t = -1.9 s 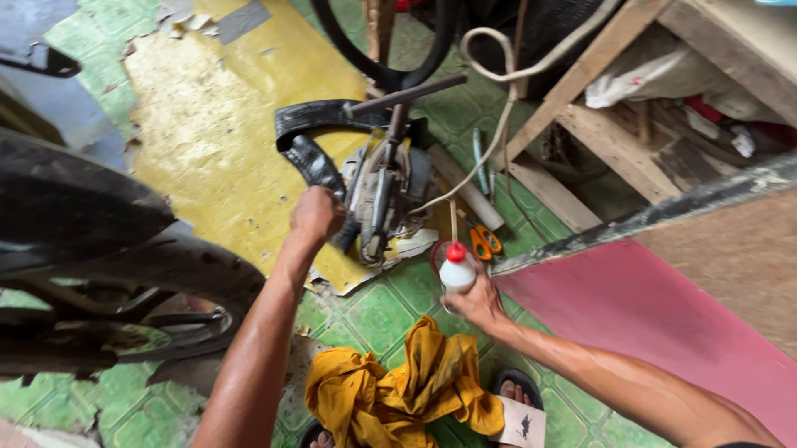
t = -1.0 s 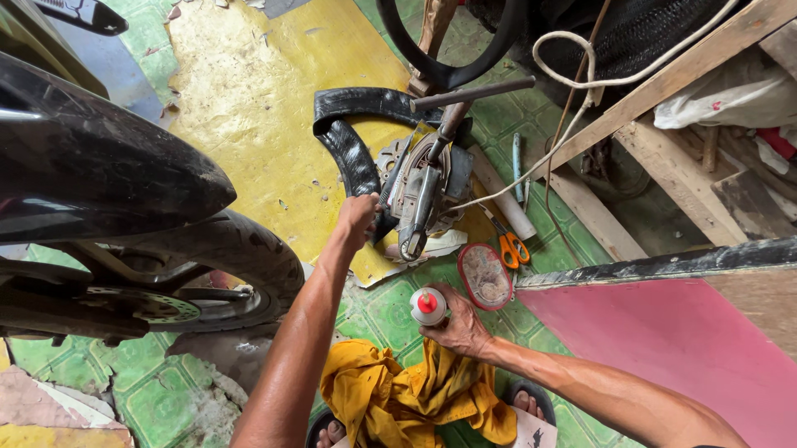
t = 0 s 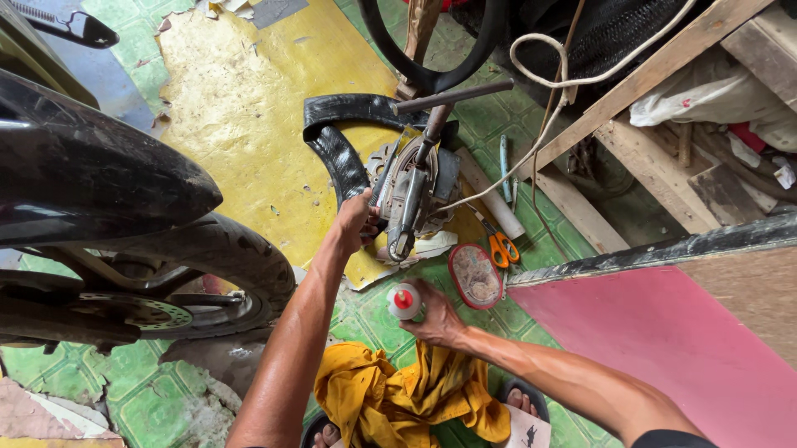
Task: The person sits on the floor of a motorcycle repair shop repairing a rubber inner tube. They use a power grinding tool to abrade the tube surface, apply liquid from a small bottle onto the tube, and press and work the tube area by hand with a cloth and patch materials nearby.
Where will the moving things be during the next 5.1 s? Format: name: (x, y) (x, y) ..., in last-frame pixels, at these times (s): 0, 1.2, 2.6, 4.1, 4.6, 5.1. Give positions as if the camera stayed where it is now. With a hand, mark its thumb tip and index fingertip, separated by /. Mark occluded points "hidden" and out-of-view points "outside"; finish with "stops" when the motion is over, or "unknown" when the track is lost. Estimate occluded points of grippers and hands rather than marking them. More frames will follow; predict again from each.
left hand: (372, 179)/(382, 209) (368, 175)/(383, 202) (387, 179)/(381, 201) (407, 195)/(396, 193) (405, 197)/(393, 191) (400, 196)/(395, 190)
right hand: (397, 323)/(401, 281) (470, 264)/(471, 254) (453, 298)/(465, 235) (451, 235)/(458, 237) (450, 270)/(455, 255) (445, 270)/(451, 261)

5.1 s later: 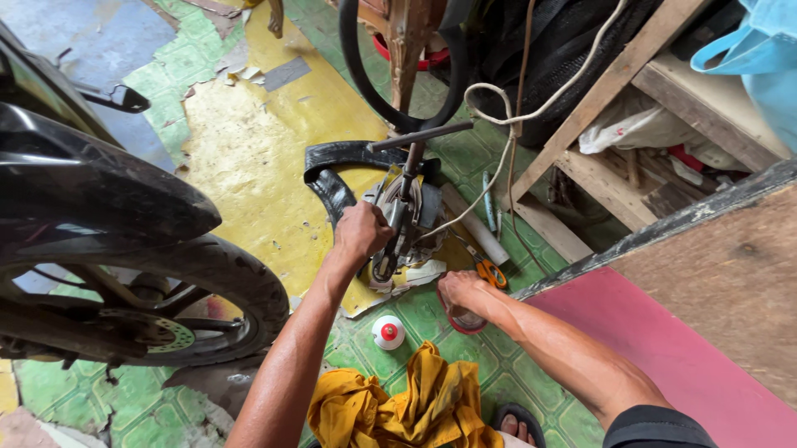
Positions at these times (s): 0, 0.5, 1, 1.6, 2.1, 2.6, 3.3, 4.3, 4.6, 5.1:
red-rimmed oval container: (462, 305) (462, 305) (462, 305) (462, 305) (462, 305) (462, 305) (461, 301) (443, 318) stops
left hand: (389, 229)/(385, 225) (400, 229)/(383, 229) (399, 237)/(382, 227) (404, 236)/(379, 228) (397, 235)/(389, 226) stops
right hand: (439, 302)/(445, 292) (454, 311)/(455, 292) (459, 316)/(458, 293) (449, 281)/(449, 264) (431, 289)/(426, 251) (470, 307)/(435, 255) (443, 318)/(452, 264) (435, 344)/(433, 276) (431, 305)/(450, 268) (429, 151)/(432, 151)

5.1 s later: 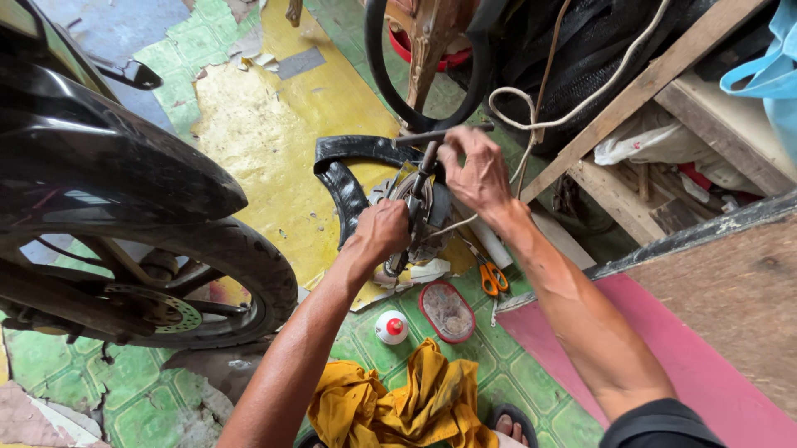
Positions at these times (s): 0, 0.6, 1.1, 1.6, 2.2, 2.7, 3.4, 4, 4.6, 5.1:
right hand: (445, 152)/(448, 152) (427, 141)/(432, 127) (427, 142)/(433, 128) (427, 142)/(431, 128) (427, 141)/(433, 128) (427, 141)/(432, 127) (427, 141)/(431, 125) (421, 144)/(432, 124) (419, 143)/(434, 131) (417, 144)/(435, 131)

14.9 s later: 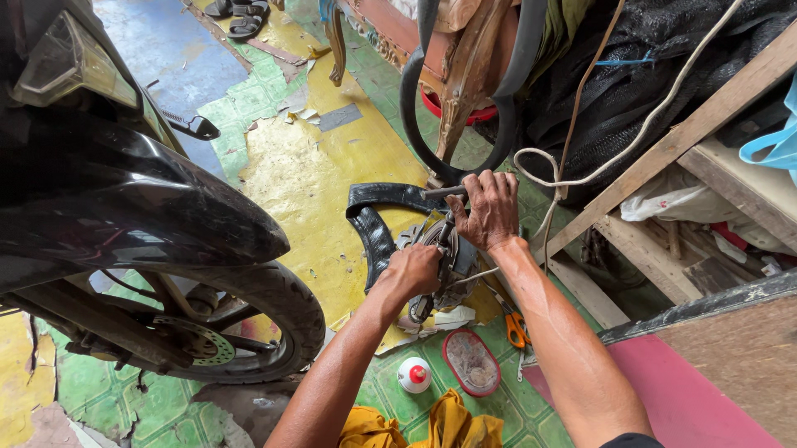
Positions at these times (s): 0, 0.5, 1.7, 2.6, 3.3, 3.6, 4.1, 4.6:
left hand: (429, 280)/(428, 271) (429, 280)/(430, 268) (422, 278)/(427, 275) (413, 284)/(416, 288) (421, 294)/(424, 286) (429, 293)/(429, 283) (422, 291)/(422, 286) (437, 301)/(450, 250)

